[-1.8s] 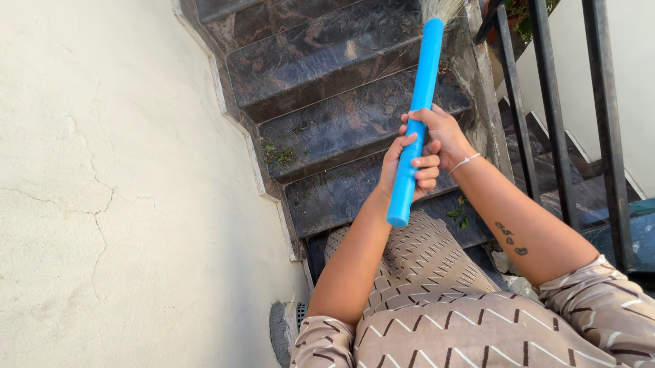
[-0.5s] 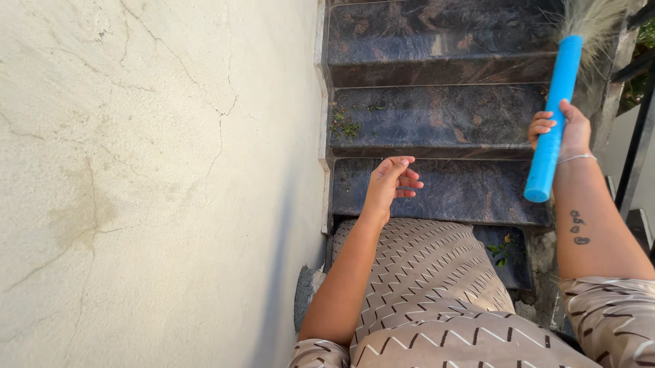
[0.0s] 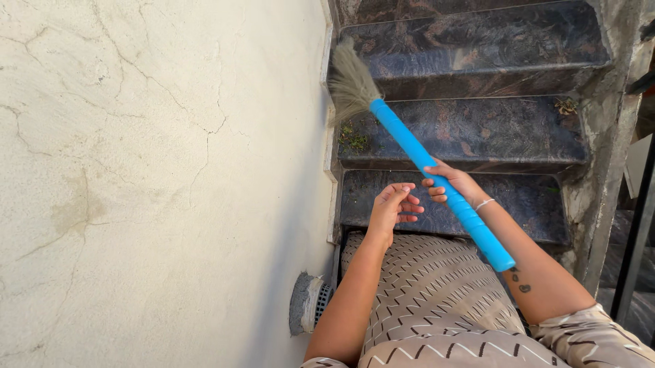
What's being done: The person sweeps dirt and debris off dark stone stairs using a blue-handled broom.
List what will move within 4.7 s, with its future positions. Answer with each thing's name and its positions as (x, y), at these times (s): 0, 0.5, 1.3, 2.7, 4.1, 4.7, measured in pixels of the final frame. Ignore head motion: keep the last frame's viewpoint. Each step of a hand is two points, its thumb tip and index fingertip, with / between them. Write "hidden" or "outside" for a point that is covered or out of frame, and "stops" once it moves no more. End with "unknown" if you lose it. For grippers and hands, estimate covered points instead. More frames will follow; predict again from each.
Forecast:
blue-handled broom: (401, 133) (552, 111) (441, 65) (362, 133) (499, 123) (577, 125)
left hand: (404, 187)/(412, 187) (417, 183)/(424, 181) (403, 183)/(405, 179) (425, 236)/(428, 224) (458, 186)/(451, 191) (570, 205)/(556, 206)
right hand: (434, 167)/(425, 156) (551, 140)/(536, 148) (473, 75)/(459, 88) (382, 147)/(384, 148) (449, 160)/(451, 151) (515, 163)/(521, 155)

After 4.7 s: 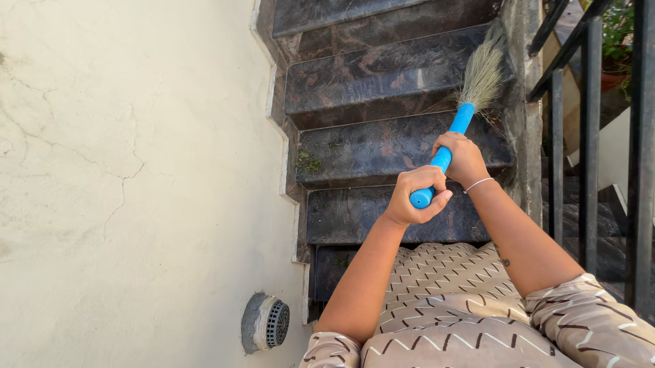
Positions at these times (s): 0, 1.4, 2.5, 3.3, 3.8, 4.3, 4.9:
blue-handled broom: (460, 124) (439, 140) (390, 158) (300, 160) (414, 131) (490, 134) (373, 133)
left hand: (447, 194)/(436, 196) (432, 229)/(420, 228) (376, 246)/(365, 246) (351, 227)/(339, 233) (421, 225)/(410, 224) (483, 237)/(473, 234) (423, 218)/(411, 220)
right hand: (436, 162)/(437, 154) (434, 176)/(430, 173) (391, 192)/(383, 191) (320, 189)/(314, 189) (403, 169)/(399, 171) (466, 177)/(461, 175) (380, 169)/(375, 169)

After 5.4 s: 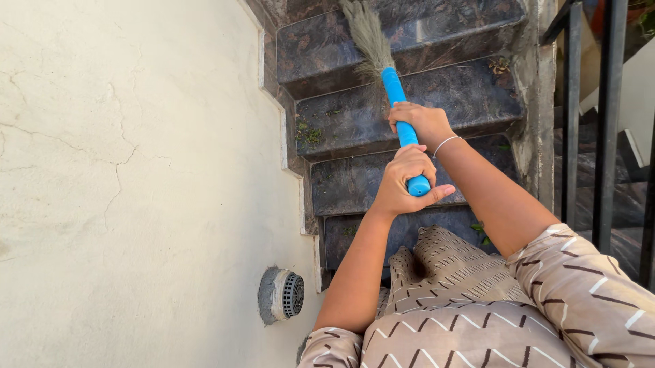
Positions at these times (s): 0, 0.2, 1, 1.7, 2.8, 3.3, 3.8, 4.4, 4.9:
blue-handled broom: (395, 90) (435, 85) (272, 122) (357, 118) (325, 111) (500, 65) (543, 75) (531, 69) (486, 99)
left hand: (450, 190)/(426, 187) (452, 192)/(431, 192) (305, 189)/(295, 198) (350, 208)/(345, 211) (370, 197)/(373, 195) (422, 180)/(426, 176) (457, 170)/(460, 167) (457, 169)/(460, 167) (452, 176)/(454, 170)
right hand: (404, 126)/(399, 129) (435, 130)/(428, 129) (304, 146)/(298, 148) (370, 150)/(365, 151) (351, 137)/(352, 146) (494, 100)/(489, 102) (493, 138)/(512, 116) (518, 155)/(529, 123) (472, 166)/(482, 139)

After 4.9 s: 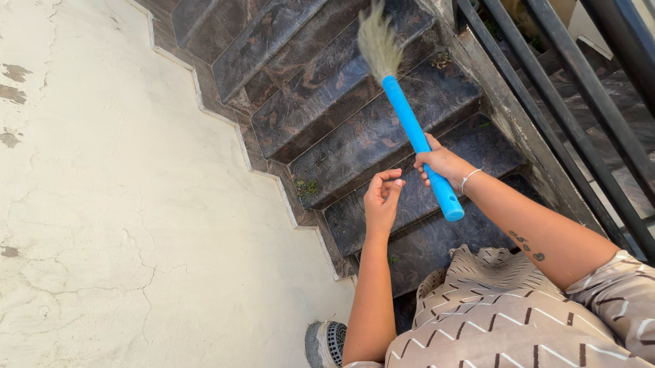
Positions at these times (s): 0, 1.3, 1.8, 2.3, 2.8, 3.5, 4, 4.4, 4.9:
blue-handled broom: (401, 104) (316, 161) (349, 140) (327, 153) (304, 148) (338, 140) (334, 113) (356, 103) (365, 122)
left hand: (399, 181)/(398, 175) (342, 229)/(338, 215) (338, 230)/(333, 214) (336, 224)/(332, 211) (330, 228)/(322, 217) (356, 199)/(347, 187) (372, 190)/(358, 176) (391, 178)/(377, 161) (414, 185)/(392, 163)
right hand: (418, 162)/(421, 134) (372, 208)/(363, 178) (368, 193)/(379, 159) (382, 207)/(375, 173) (331, 187)/(329, 166) (393, 144)/(375, 139) (364, 127)/(361, 116) (384, 111)/(377, 96) (395, 139)/(390, 119)

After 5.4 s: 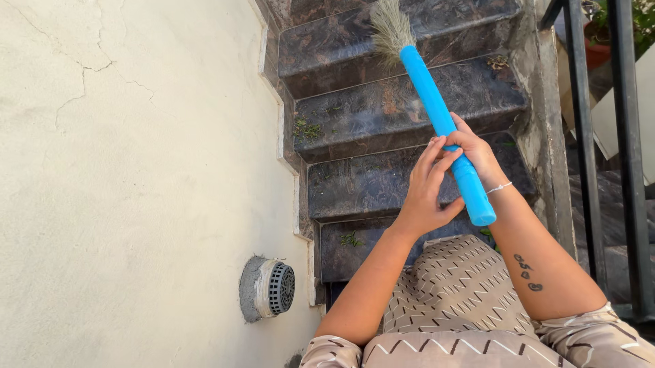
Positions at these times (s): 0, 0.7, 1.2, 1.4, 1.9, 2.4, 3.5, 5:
blue-handled broom: (424, 82) (492, 181) (506, 184) (496, 173) (516, 176) (555, 170) (546, 179) (514, 172)
left hand: (468, 199)/(459, 152) (496, 307)/(505, 269) (498, 321)/(513, 286) (493, 311)/(507, 276) (530, 288)/(526, 277) (599, 308)/(587, 297) (515, 250)/(499, 232) (421, 252)/(418, 242)
right hand: (449, 141)/(451, 116) (505, 224)/(504, 201) (498, 223)/(512, 200) (487, 210)/(505, 190) (493, 217)/(509, 191) (512, 204)/(517, 195) (553, 229)/(548, 196) (561, 225)/(542, 194)

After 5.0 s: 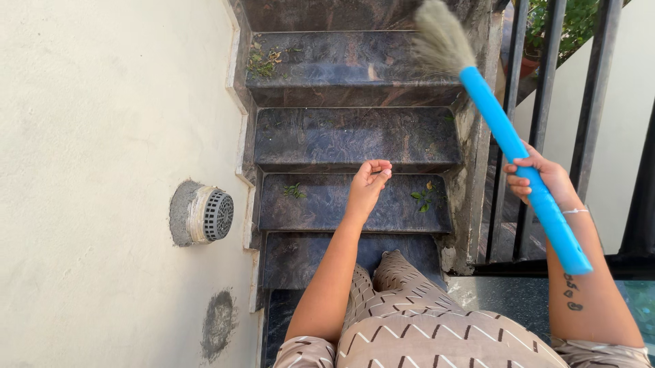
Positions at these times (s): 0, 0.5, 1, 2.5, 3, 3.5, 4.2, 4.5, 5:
blue-handled broom: (490, 110) (387, 127) (453, 108) (428, 102) (444, 111) (526, 130) (501, 115) (474, 100) (499, 120)
left hand: (388, 171)/(387, 164) (376, 177)/(373, 168) (462, 191)/(471, 159) (444, 186)/(437, 181) (479, 194)/(466, 187) (534, 219)/(526, 210) (474, 178)/(468, 174) (435, 147)/(429, 146) (467, 196)/(477, 157)
right hand: (518, 162)/(508, 138) (406, 162)/(401, 141) (466, 151)/(457, 133) (408, 154)/(408, 150) (427, 158)/(424, 153) (481, 175)/(479, 168) (452, 178)/(477, 150) (440, 165)/(453, 146) (469, 158)/(453, 154)

